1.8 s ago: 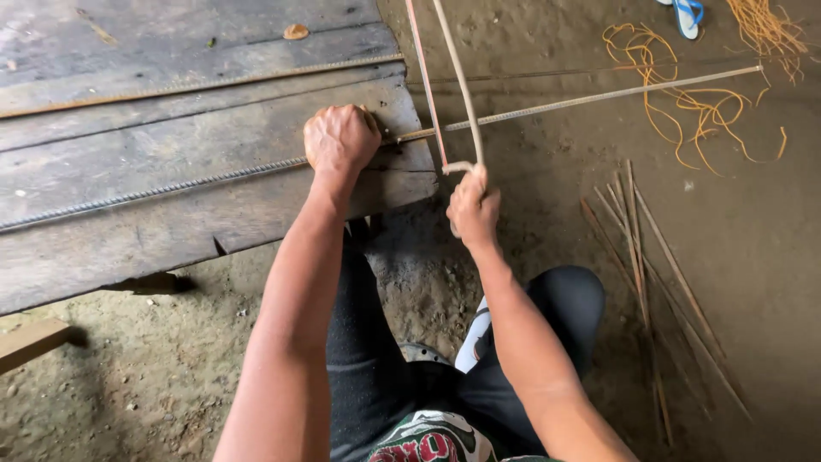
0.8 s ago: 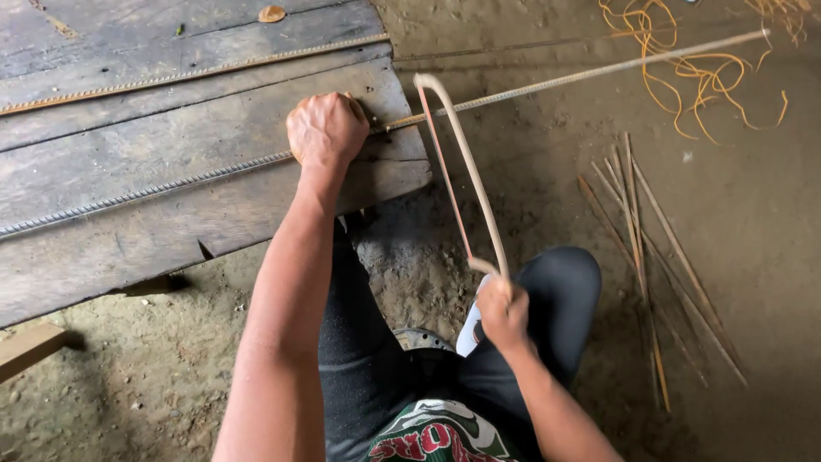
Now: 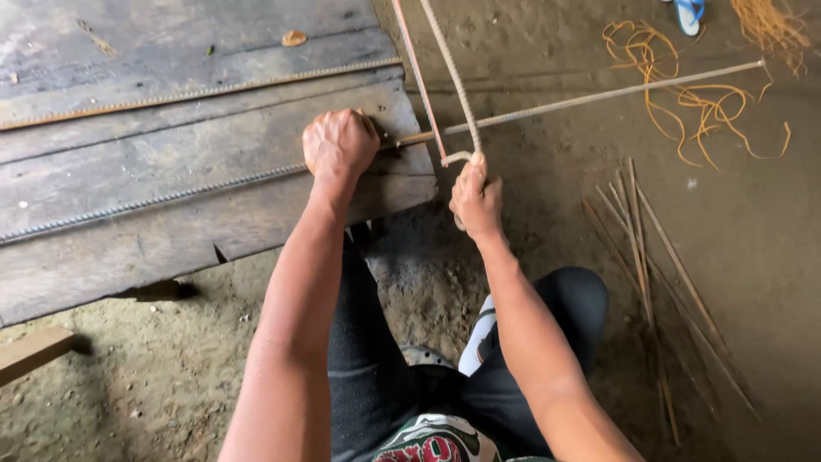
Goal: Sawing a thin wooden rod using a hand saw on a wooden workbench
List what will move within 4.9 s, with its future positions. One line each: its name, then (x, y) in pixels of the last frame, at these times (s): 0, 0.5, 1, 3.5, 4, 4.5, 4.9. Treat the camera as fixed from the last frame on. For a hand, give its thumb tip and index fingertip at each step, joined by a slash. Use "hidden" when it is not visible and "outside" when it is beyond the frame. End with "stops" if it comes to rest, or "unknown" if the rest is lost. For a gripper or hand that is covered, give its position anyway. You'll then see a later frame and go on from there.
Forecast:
hacksaw with bent rebar frame: (459, 85) (465, 112) (468, 168) (457, 91) (456, 96) (477, 181) (470, 165)
left hand: (361, 115)/(354, 137) (363, 117)/(352, 139) (362, 119)/(350, 140) (369, 120)/(344, 92) (407, 156)/(386, 149) (402, 151)/(389, 154) (402, 149)/(388, 151)
right hand: (497, 221)/(480, 231) (490, 209)/(484, 230) (501, 263)/(494, 274) (475, 175)/(465, 172) (467, 168)/(449, 197) (482, 278)/(485, 278) (486, 258)/(476, 292)

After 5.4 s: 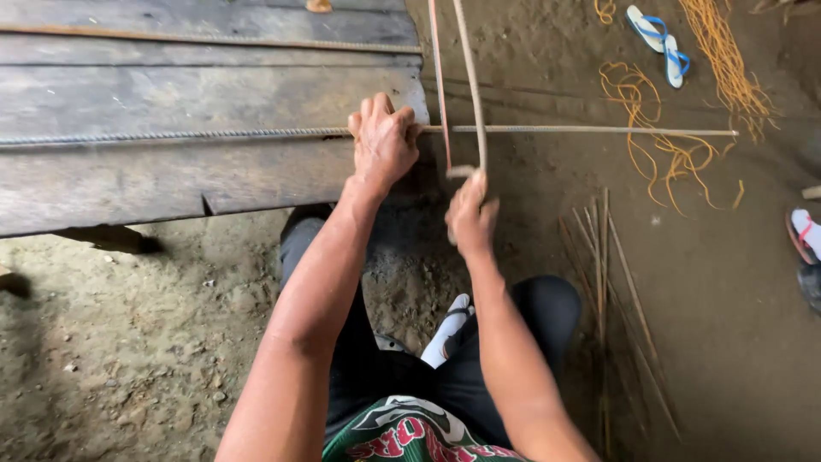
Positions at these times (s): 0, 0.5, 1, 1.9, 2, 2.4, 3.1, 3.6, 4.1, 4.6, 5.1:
hacksaw with bent rebar frame: (473, 87) (475, 72) (478, 155) (472, 154) (465, 161) (500, 171) (479, 163) (457, 161) (463, 157) (490, 159) (464, 163)
left hand: (419, 138)/(407, 137) (419, 137)/(407, 136) (416, 140)/(405, 135) (417, 130)/(403, 132) (416, 127)/(400, 132) (404, 119)/(389, 133) (412, 122)/(397, 129) (411, 122)/(397, 125) (402, 126)/(395, 132) (407, 120)/(396, 130) (409, 121)/(398, 128)
right hand: (488, 196)/(463, 215) (476, 152)/(446, 188) (478, 254)/(461, 278) (477, 246)/(459, 275) (466, 249)/(455, 275) (497, 260)/(485, 280) (482, 258)/(471, 284) (464, 261)/(472, 268) (469, 259)/(470, 283) (492, 258)/(483, 280) (467, 262)/(459, 259)

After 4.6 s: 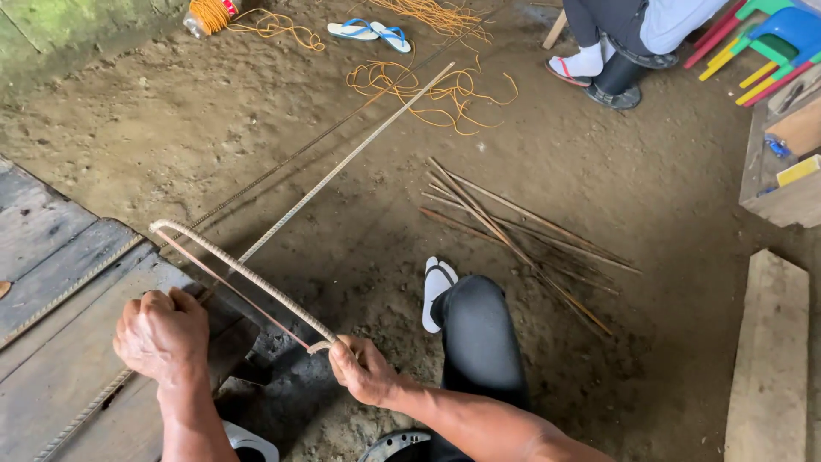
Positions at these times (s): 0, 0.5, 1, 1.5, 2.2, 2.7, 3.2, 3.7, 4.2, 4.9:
hacksaw with bent rebar frame: (254, 278) (258, 281) (279, 292) (287, 281) (265, 294) (200, 215) (262, 251) (228, 219) (238, 224) (248, 210)
left hand: (173, 296)/(172, 314) (172, 300)/(168, 314) (173, 303)/(165, 308) (180, 298)/(174, 304) (182, 297)/(175, 300) (78, 316)/(71, 334) (47, 357)/(23, 368) (58, 357)/(27, 367) (63, 355)/(31, 361) (58, 366)/(30, 365)
right hand: (333, 351)/(350, 369) (338, 353)/(332, 353) (349, 364)/(356, 374) (360, 347)/(356, 347) (339, 360)/(357, 385) (274, 269)/(271, 278) (363, 318)/(347, 312) (309, 275)/(294, 269) (319, 290)/(320, 300) (323, 274)/(320, 269)

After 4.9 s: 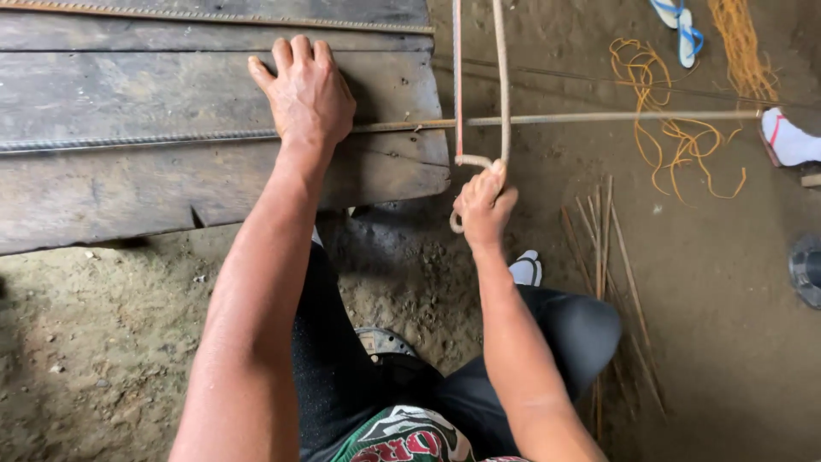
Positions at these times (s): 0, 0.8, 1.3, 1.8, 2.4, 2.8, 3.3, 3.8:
hacksaw with bent rebar frame: (504, 83) (502, 178) (504, 93) (494, 58) (503, 61) (499, 153) (483, 200) (496, 165)
right hand: (500, 188)/(499, 182) (492, 293)/(490, 301) (512, 202)/(498, 198) (490, 141)/(475, 175) (494, 152)/(484, 177) (498, 250)/(487, 274) (480, 302)/(479, 324) (488, 270)/(477, 292)

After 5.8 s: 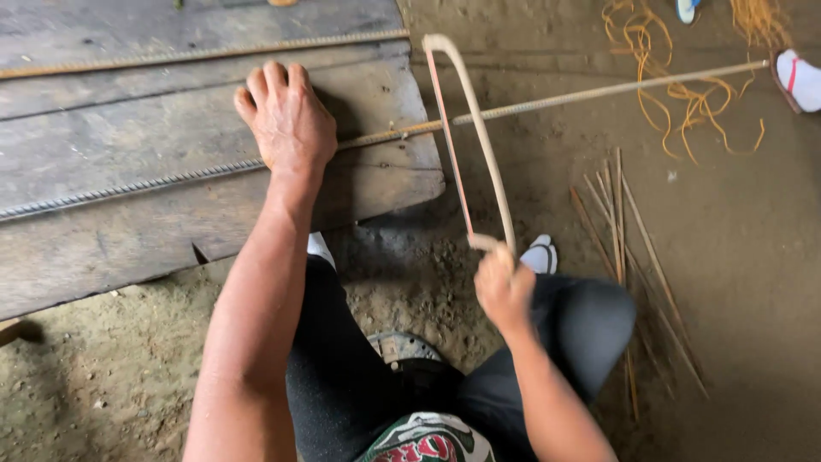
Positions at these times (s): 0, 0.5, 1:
hacksaw with bent rebar frame: (486, 148) (493, 179) (495, 191)
right hand: (513, 254)/(507, 267) (500, 289)/(499, 294) (510, 303)/(490, 295)

